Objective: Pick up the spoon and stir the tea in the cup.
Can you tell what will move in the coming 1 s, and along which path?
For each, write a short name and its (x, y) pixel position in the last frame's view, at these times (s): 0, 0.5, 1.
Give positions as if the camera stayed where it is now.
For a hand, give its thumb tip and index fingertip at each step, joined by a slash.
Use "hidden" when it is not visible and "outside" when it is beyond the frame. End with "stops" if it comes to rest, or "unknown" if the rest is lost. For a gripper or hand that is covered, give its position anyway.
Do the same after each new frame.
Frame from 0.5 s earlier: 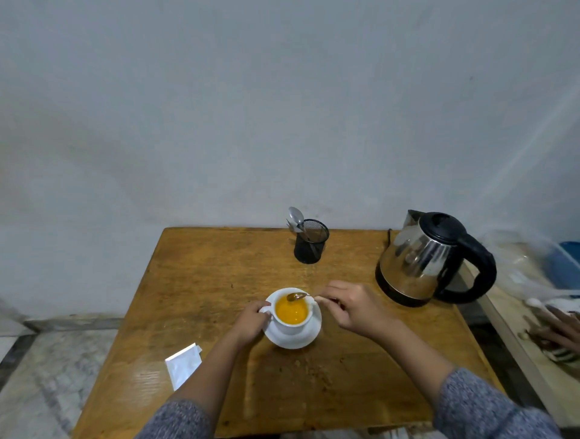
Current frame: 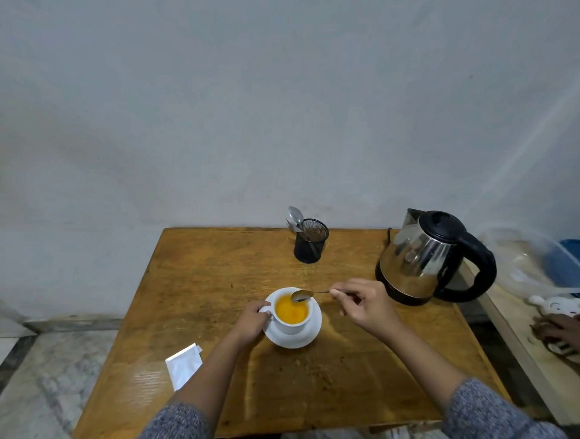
metal spoon: (324, 292) (328, 286) (346, 321)
right hand: (334, 290)/(329, 290) (354, 281)/(350, 283) (352, 337)/(350, 342)

